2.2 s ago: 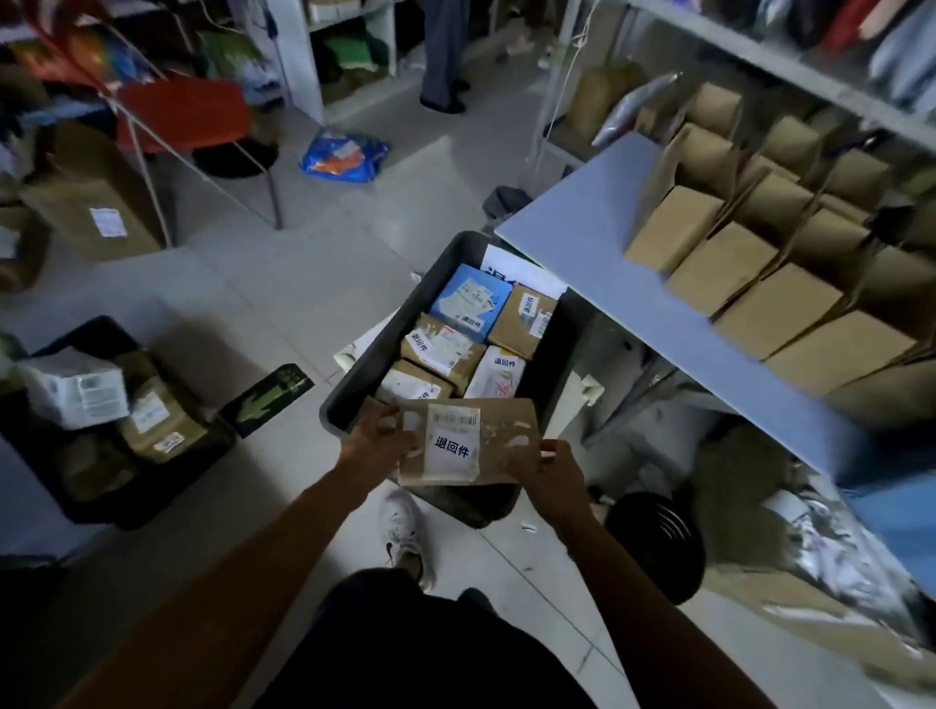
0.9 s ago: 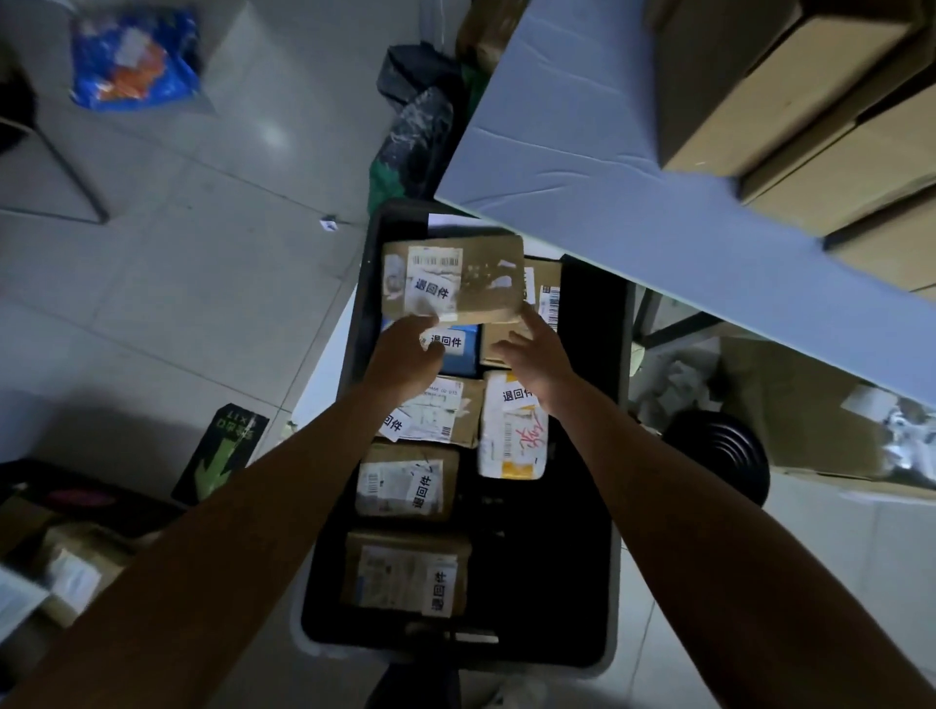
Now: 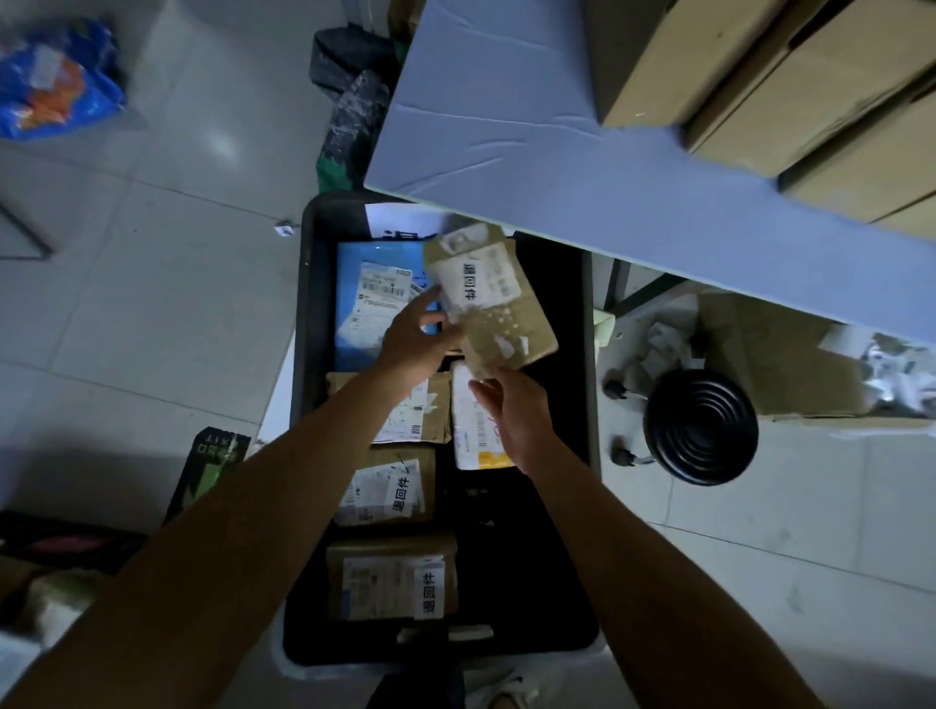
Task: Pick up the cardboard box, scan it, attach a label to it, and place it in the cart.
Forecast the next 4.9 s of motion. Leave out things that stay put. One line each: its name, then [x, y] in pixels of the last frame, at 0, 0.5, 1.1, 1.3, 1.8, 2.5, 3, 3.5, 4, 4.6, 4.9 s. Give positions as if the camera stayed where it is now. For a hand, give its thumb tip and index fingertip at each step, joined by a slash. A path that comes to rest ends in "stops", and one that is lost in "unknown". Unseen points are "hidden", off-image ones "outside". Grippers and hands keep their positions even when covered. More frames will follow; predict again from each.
worn taped cardboard box: [490, 300] [537, 301] [549, 334] [549, 334] hidden hidden hidden hidden hidden hidden hidden
left hand: [466, 327]/[447, 292] [511, 332]/[517, 308] outside/[905, 561] outside unknown
right hand: [486, 373]/[482, 377] [501, 356]/[508, 356] outside outside unknown

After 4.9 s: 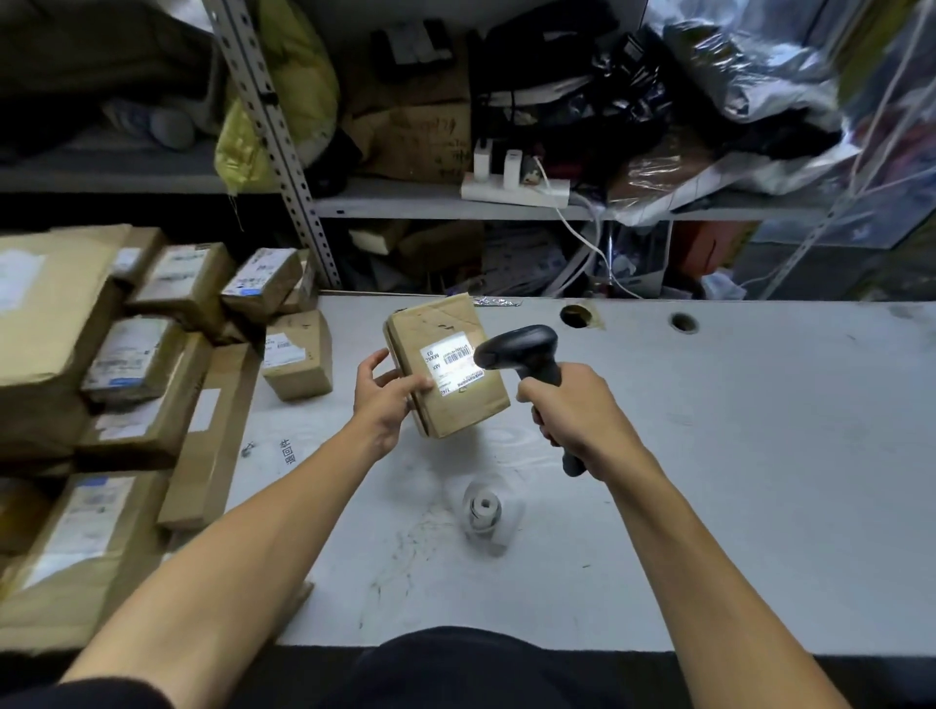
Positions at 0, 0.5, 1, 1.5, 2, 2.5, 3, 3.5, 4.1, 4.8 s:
medium cardboard box with shipping label: [448, 364] [445, 373] [435, 386] stops
black barcode scanner: [535, 377] [536, 381] [574, 469] [570, 518] [583, 505] stops
roll of white labels: [486, 510] [486, 510] [486, 510] [496, 500] [493, 460] [510, 461] [513, 483] [460, 541] stops
white printed sticker label: hidden hidden hidden hidden hidden hidden [455, 440] [442, 442] [446, 411] [438, 399]
left hand: [431, 386]/[393, 351] [424, 390]/[394, 365] [451, 424]/[442, 385] [487, 491]/[503, 466] [471, 453]/[481, 440] [502, 470]/[503, 444] [444, 431]/[452, 436] [436, 444]/[448, 424] [436, 412]/[427, 393] [427, 400]/[426, 371]
right hand: [527, 394]/[536, 398] [529, 400]/[545, 408] [560, 464]/[567, 485] [551, 483]/[557, 470] [487, 457]/[477, 455] [509, 446]/[501, 451] [498, 465]/[504, 468] [450, 437]/[441, 426] [450, 399]/[458, 414] [452, 390]/[462, 403]

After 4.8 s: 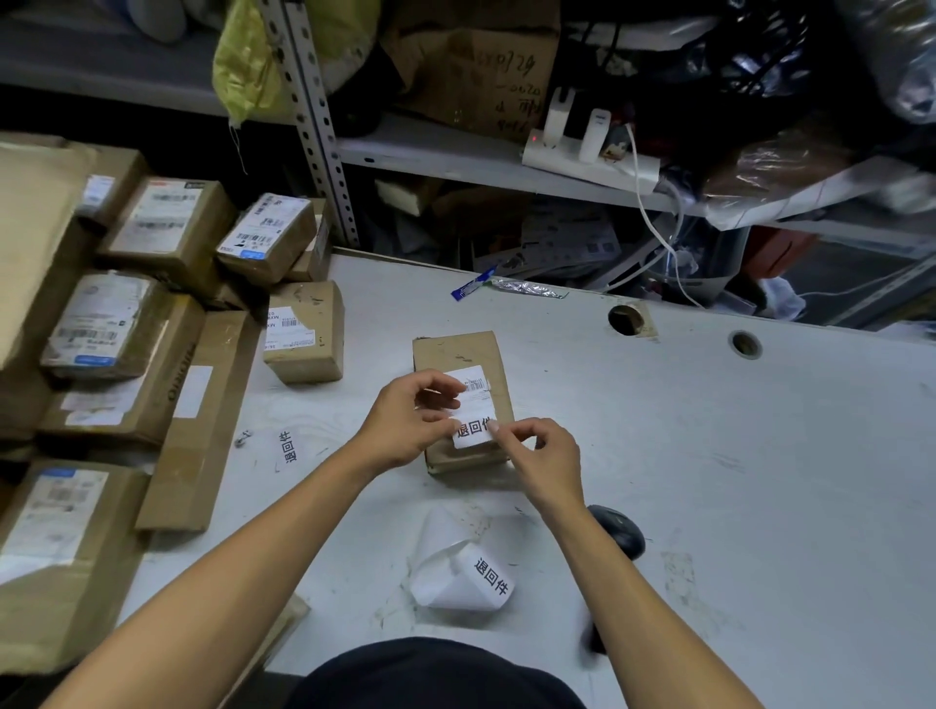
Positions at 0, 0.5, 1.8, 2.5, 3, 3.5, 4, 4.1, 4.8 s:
medium cardboard box with shipping label: [464, 395] [465, 403] outside outside outside outside outside outside hidden
white printed sticker label: [474, 428] [476, 441] outside outside outside outside hidden hidden hidden
left hand: [460, 427]/[462, 393] [438, 442]/[435, 416] outside unknown
right hand: [492, 421]/[500, 436] [507, 445]/[492, 431] unknown

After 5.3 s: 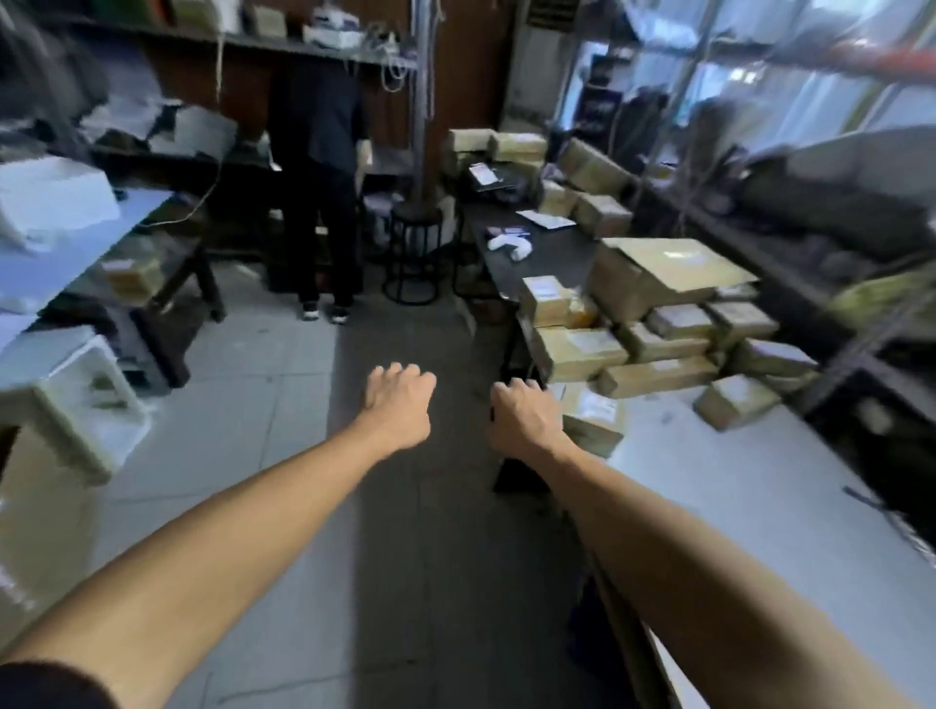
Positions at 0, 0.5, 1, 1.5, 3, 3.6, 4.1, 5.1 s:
small cardboard box with shipping label: [589, 417] [590, 397] [628, 392] [720, 471] [842, 538] [828, 532] stops
black barcode scanner: hidden [791, 625] [791, 625] [791, 625] [893, 549] [797, 640] [811, 623] [811, 623]
roll of white labels: hidden [701, 533] [701, 533] [701, 533] [701, 533] [712, 549] [779, 544] [809, 551]
left hand: [415, 412]/[427, 390] [553, 403]/[571, 376] [611, 407]/[609, 382] [714, 431]/[714, 419] [811, 527]/[813, 529] [732, 571]/[761, 551] [786, 552]/[823, 536] [809, 524]/[823, 526]
right hand: [494, 416]/[496, 402] [598, 429]/[619, 412] [632, 406]/[656, 426] [740, 464]/[738, 464] [862, 535]/[853, 549] [787, 620]/[785, 648] [799, 553]/[797, 551] [816, 530]/[817, 558]

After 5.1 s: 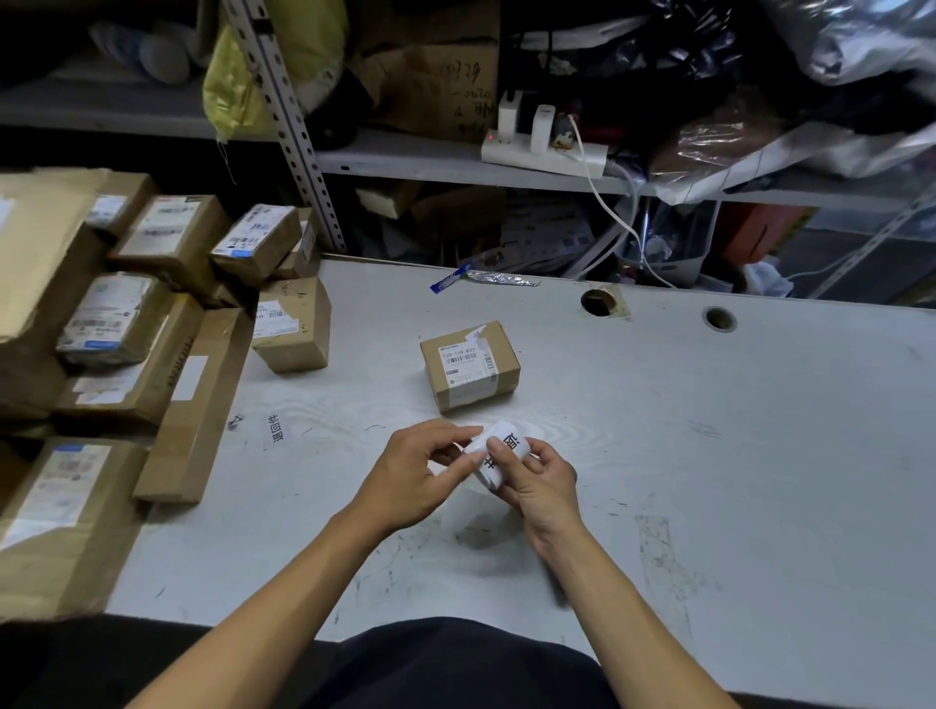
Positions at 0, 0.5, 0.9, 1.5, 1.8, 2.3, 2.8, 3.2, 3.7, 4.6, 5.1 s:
small cardboard box with shipping label: [469, 365] [469, 365] [469, 365] [469, 365] [469, 365] [469, 365] [469, 362] [508, 369] [758, 651] hidden hidden
roll of white labels: [499, 452] [500, 458] [482, 521] [471, 545] stops
white printed sticker label: hidden hidden [429, 403] [438, 425] [455, 410] [479, 360] [484, 374] [519, 386] [758, 699] hidden hidden
left hand: [482, 453]/[486, 431] [470, 449]/[481, 444] [403, 398]/[413, 396] [446, 419]/[443, 388] [452, 410]/[449, 387] [479, 360]/[477, 333] [454, 368]/[418, 349] [508, 393]/[487, 355] [715, 615]/[722, 579] unknown
right hand: [487, 442]/[504, 439] [483, 448]/[500, 439] [466, 540]/[478, 512] [450, 422]/[448, 406] [461, 395]/[471, 401] [480, 345]/[475, 347] [495, 354]/[516, 343] [548, 381]/[548, 383] outside unknown

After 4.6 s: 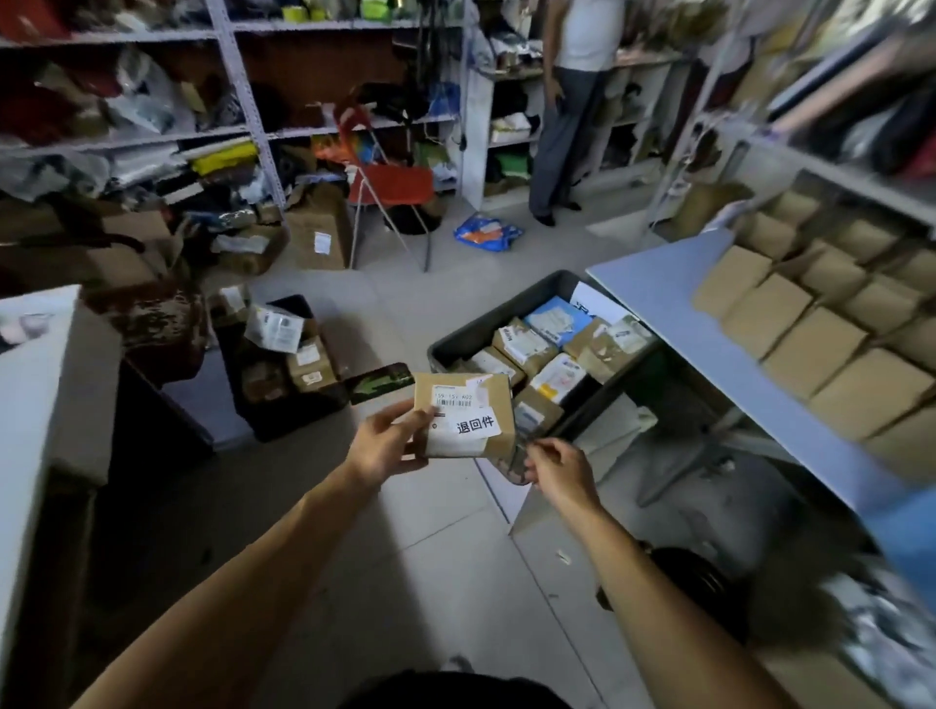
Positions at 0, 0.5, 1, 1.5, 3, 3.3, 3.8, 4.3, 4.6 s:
small cardboard box with shipping label: [464, 415] [536, 346] [568, 284] [568, 296] hidden hidden hidden hidden hidden
white printed sticker label: [474, 425] [543, 352] [569, 290] [566, 302] hidden hidden hidden hidden hidden
left hand: [432, 407]/[434, 402] [516, 330]/[510, 335] [554, 271]/[547, 277] [555, 292]/[555, 282] [223, 601]/[213, 592] outside unknown
right hand: [531, 449]/[527, 450] [572, 375]/[568, 379] [581, 298]/[575, 304] [568, 321]/[565, 325] [252, 511]/[231, 515] outside unknown

